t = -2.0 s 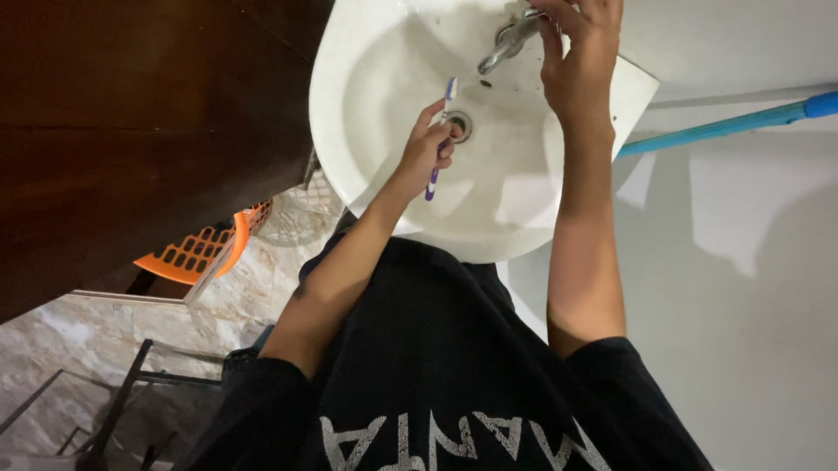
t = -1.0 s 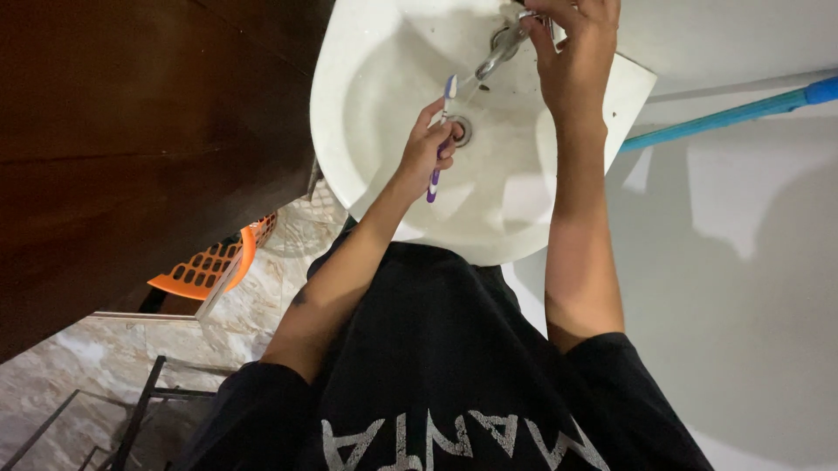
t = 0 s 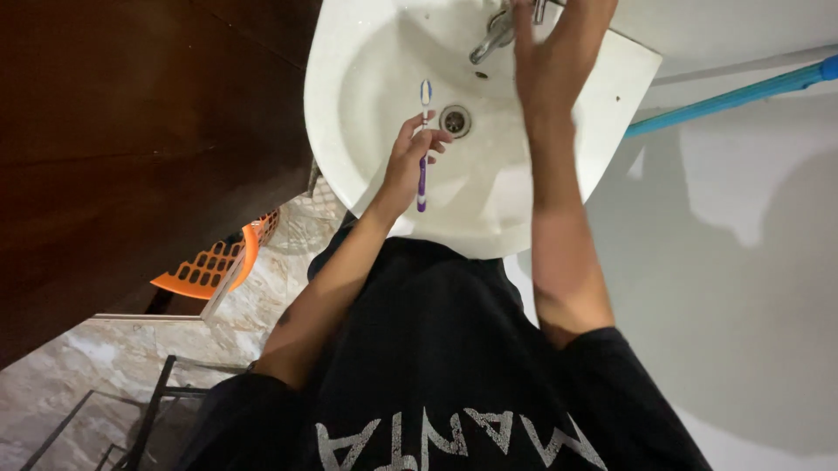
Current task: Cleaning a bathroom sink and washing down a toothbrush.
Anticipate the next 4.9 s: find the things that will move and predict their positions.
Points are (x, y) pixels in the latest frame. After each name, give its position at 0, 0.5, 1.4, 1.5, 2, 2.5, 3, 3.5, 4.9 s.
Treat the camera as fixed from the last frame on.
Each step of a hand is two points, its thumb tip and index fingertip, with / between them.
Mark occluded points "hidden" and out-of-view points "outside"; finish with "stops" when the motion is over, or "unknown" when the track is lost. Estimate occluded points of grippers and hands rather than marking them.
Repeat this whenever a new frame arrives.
purple and white toothbrush: (424, 145) (431, 124) (448, 63) (463, 57) (429, 49) (449, 47) (425, 74) (435, 71) (434, 64)
left hand: (426, 132)/(432, 114) (418, 117)/(414, 102) (356, 71)/(356, 47) (354, 73)/(355, 50) (351, 74)/(356, 54) (348, 73)/(354, 54) (348, 73)/(353, 55) (349, 70)/(356, 54) (349, 77)/(355, 54)
right hand: outside (443, 138)/(433, 130) (445, 82)/(448, 46) (458, 82)/(467, 48) (435, 86)/(433, 47) (441, 86)/(435, 55) (436, 86)/(437, 60) (440, 77)/(434, 62) (441, 69)/(438, 52)

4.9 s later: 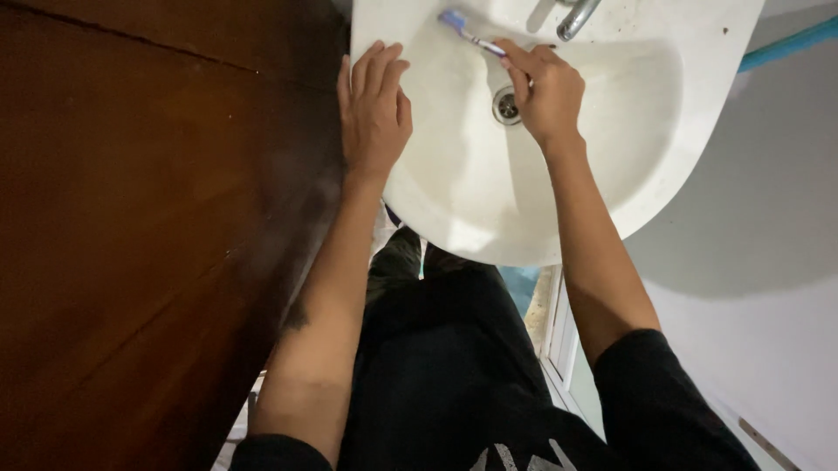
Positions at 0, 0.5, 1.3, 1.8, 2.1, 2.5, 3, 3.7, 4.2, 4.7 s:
purple and white toothbrush: (500, 52) (501, 48) (464, 68) (492, 65) (496, 58) (515, 57) (507, 60) (508, 65) (519, 52) (519, 50)
left hand: (399, 94)/(404, 66) (397, 91)/(405, 62) (396, 87)/(403, 53) (397, 83)/(404, 50) (397, 81)/(404, 49) (398, 79)/(405, 47) (394, 83)/(401, 52) (393, 99)/(390, 97) (405, 103)/(400, 72) (402, 93)/(397, 75)
right hand: (509, 57)/(503, 37) (508, 55)/(502, 40) (477, 75)/(475, 84) (496, 70)/(502, 76) (501, 62)/(516, 71) (516, 62)/(536, 71) (509, 65)/(530, 63) (512, 74)/(528, 59) (522, 66)/(536, 65) (519, 60)/(534, 63)

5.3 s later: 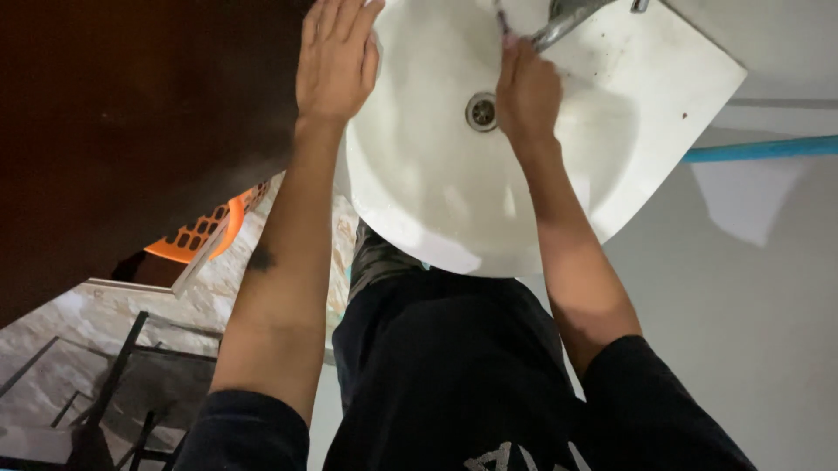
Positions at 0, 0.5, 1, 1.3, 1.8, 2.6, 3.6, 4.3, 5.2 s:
purple and white toothbrush: (507, 31) (513, 34) (509, 36) (477, 38) (407, 80) (478, 115) (484, 135) (477, 141) (514, 131)
left hand: (372, 32)/outside (370, 33)/outside (370, 35)/outside (369, 29)/outside (360, 29)/(361, 8) (366, 23)/outside (369, 30)/outside (446, 181)/(458, 159) (446, 165)/(450, 148)
right hand: (511, 36)/(510, 59) (515, 43)/(508, 70) (513, 41)/(507, 58) (483, 46)/(480, 80) (402, 94)/(419, 78) (460, 140)/(486, 99) (475, 154)/(482, 115) (478, 164)/(485, 128) (513, 150)/(503, 130)

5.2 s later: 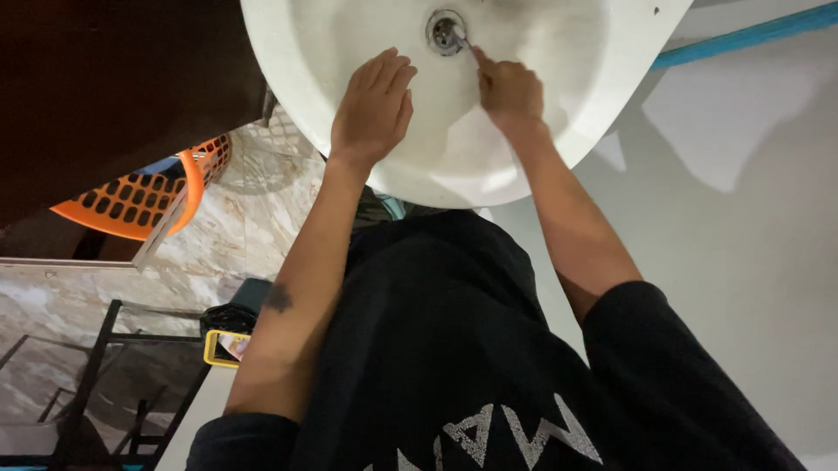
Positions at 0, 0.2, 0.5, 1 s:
purple and white toothbrush: (479, 56) (487, 59) (472, 73) (467, 73)

